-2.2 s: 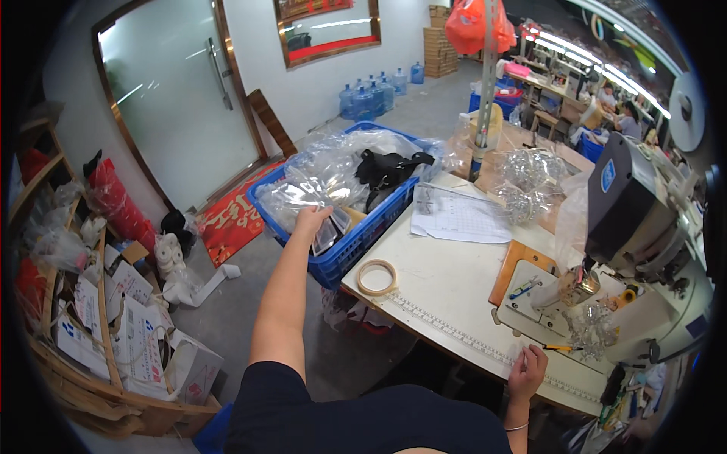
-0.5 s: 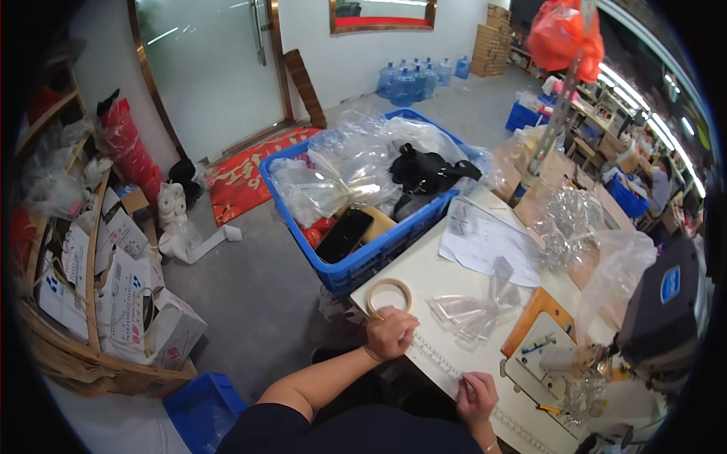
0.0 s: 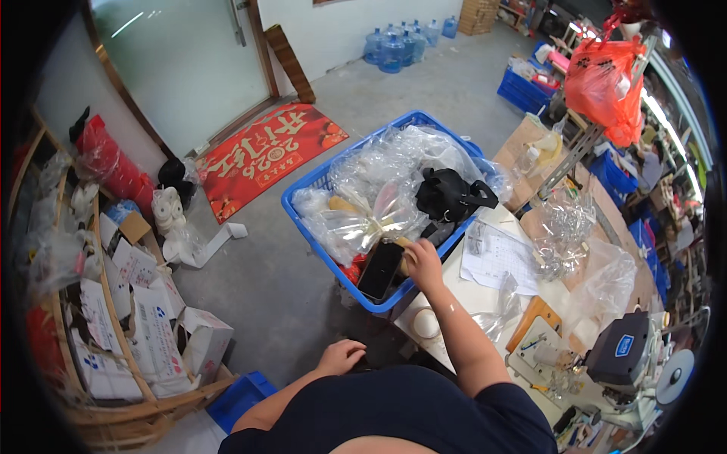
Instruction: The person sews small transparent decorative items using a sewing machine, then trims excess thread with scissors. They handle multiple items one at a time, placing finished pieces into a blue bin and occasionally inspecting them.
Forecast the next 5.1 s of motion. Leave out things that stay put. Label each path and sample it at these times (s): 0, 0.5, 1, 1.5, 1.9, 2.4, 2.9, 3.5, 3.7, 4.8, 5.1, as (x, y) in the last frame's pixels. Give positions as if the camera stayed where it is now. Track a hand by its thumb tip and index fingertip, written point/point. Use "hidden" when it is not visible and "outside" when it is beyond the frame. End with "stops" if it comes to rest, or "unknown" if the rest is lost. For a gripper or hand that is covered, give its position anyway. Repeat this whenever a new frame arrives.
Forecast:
shiny silver decorative strap: hidden (397, 239) (388, 232) (430, 236) (419, 256) (429, 314) (427, 334) (404, 291) (404, 291) (406, 302) (404, 305)
large tied bundle of clear plastic pieces: (374, 224) (373, 219) (340, 190) (338, 204) stops
crumpled clear plastic bag: (381, 177) (381, 177) (373, 163) (378, 174) stops
left hand: (366, 352)/(366, 346) (373, 247)/(372, 218) (337, 218)/(337, 179) (372, 224)/(378, 224) (405, 199)/(418, 198) (420, 317)/(426, 315) (415, 337)/(427, 333) (418, 271)/(428, 275) (417, 270)/(427, 278) (401, 286)/(426, 247) (401, 285)/(424, 250)
right hand: (409, 258)/(411, 250) (415, 258)/(416, 251) (399, 238)/(403, 233) (447, 242)/(437, 241) (425, 260)/(422, 261) (435, 330)/(463, 309) (444, 348)/(461, 329) (427, 324)/(433, 310) (425, 321)/(430, 307) (424, 315)/(421, 303) (419, 324)/(419, 313)

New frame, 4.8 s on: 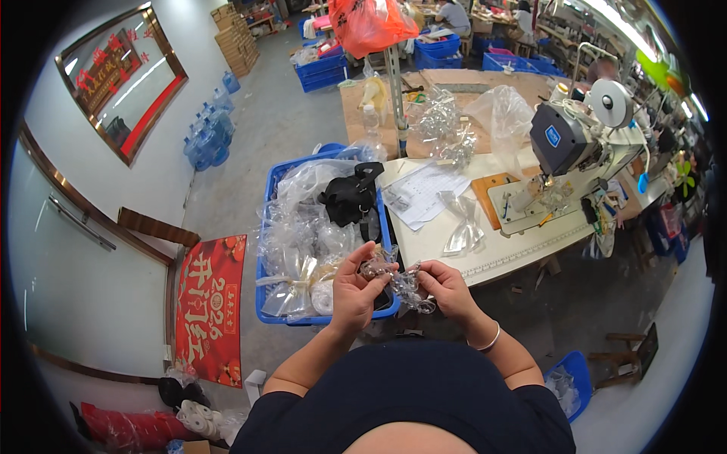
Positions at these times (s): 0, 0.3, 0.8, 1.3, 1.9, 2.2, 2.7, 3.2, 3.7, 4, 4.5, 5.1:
shiny silver decorative strap: (400, 281) (401, 284) (404, 285) (406, 286) (409, 286) (408, 290) (411, 287) (412, 292) (400, 295) (410, 266) (412, 281) (410, 294)
left hand: (386, 277)/(371, 242) (385, 276)/(372, 244) (385, 278)/(372, 256) (388, 281)/(374, 259) (393, 287)/(384, 275) (393, 301)/(390, 306) (390, 300)/(394, 305) (397, 287)/(417, 261) (396, 281)/(414, 282) (400, 280)/(405, 264) (396, 270)/(410, 263) (400, 280)/(406, 285)
right hand: (419, 275)/(408, 271) (422, 282)/(415, 278) (421, 285)/(417, 278) (423, 282)/(423, 279) (429, 273)/(422, 270) (426, 287)/(417, 285) (435, 276)/(426, 267) (411, 298)/(408, 284) (413, 277)/(415, 256) (424, 261)/(433, 250) (425, 278)/(437, 270) (423, 266)/(413, 261)

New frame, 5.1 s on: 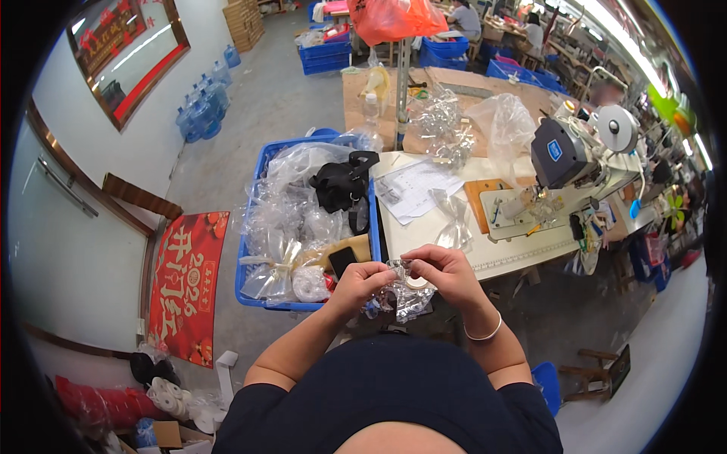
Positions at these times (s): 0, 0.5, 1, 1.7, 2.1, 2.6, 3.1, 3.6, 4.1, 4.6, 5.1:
shiny silver decorative strap: (400, 288) (384, 277) (379, 276) (361, 286) (319, 252) hidden hidden hidden hidden hidden hidden
left hand: (390, 273)/(395, 278) (384, 267)/(381, 296) (384, 263)/(380, 292) (344, 272)/(366, 273) (326, 257)/(313, 244) (325, 321)/(338, 312) (352, 323)/(354, 325) (402, 370)/(396, 366) (451, 371)/(440, 365) (446, 266)/(440, 276) (450, 271)/(449, 278)
right hand: (416, 262)/(406, 255) (408, 260)/(401, 260) (403, 258)/(400, 256) (376, 280)/(375, 281) (384, 309)/(384, 312) (418, 413)/(419, 417) (380, 427)/(377, 430) (432, 451)/(428, 453) (462, 427)/(461, 430) (488, 336)/(469, 340) (473, 341)/(459, 347)

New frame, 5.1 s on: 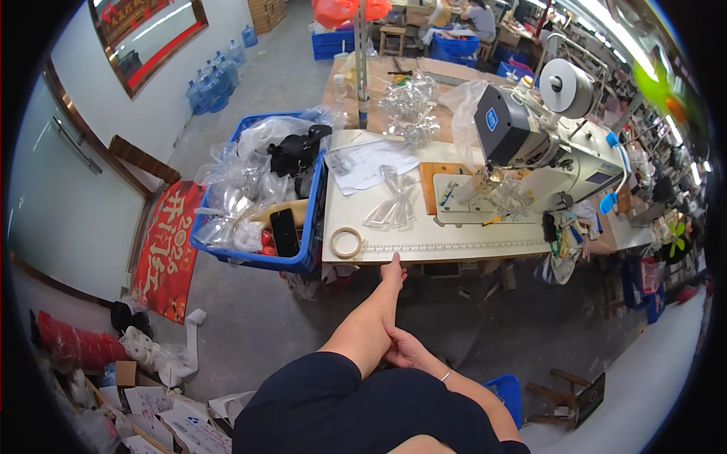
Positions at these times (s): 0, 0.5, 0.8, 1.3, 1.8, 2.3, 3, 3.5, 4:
large tied bundle of clear plastic pieces: (227, 216) (227, 216) (227, 216) (230, 218) (194, 187) (203, 207) (216, 203) (236, 215) (218, 163)
black shoulder bag: (294, 154) (294, 154) (294, 154) (297, 154) (277, 142) (298, 157) (247, 192) (255, 182) (255, 182)
large translucent white plastic bag: (268, 136) (268, 136) (268, 136) (268, 136) (268, 136) (268, 136) (268, 136) (290, 152) (268, 128)
crumpled clear plastic bag: (239, 176) (239, 176) (239, 176) (237, 177) (205, 146) (193, 157) (194, 176) (196, 160) (196, 160)
left hand: (397, 251)/(397, 259) (413, 267)/(412, 280) (279, 222)/(276, 219) (250, 232)/(228, 210) (188, 210)/(191, 198) (192, 233)/(201, 208) (215, 204)/(223, 200) (249, 227)/(236, 215) (210, 156)/(233, 161)
right hand: (386, 318)/(373, 323) (387, 320)/(380, 324) (360, 275)/(358, 279) (280, 164)/(282, 149) (300, 183)/(292, 176) (300, 168)/(303, 162) (266, 213)/(269, 212) (297, 173)/(305, 170) (267, 200)/(274, 200)

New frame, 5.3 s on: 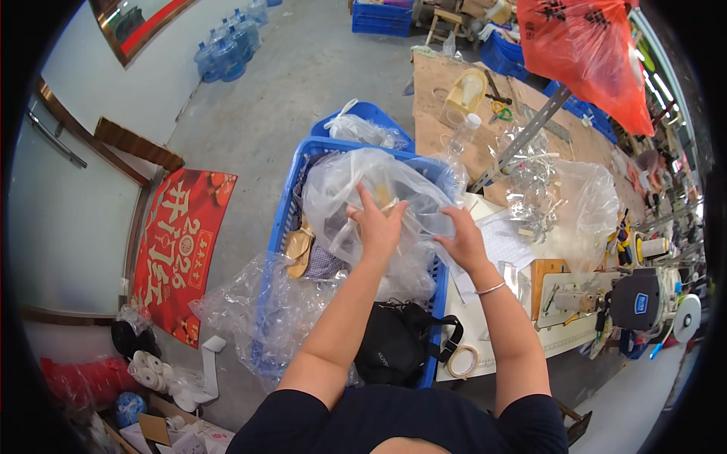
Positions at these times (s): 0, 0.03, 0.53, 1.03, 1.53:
large tied bundle of clear plastic pieces: (377, 204) (377, 202) (352, 207) hidden hidden
left hand: (402, 202)/(355, 182) (399, 202)/(354, 181) (421, 231)/(421, 208) (374, 221)/(369, 196) (325, 232)/(329, 213)
right hand: (435, 240)/(440, 212) (436, 240)/(441, 210) (434, 246)/(458, 195) (436, 247)/(440, 228) (450, 266)/(451, 260)

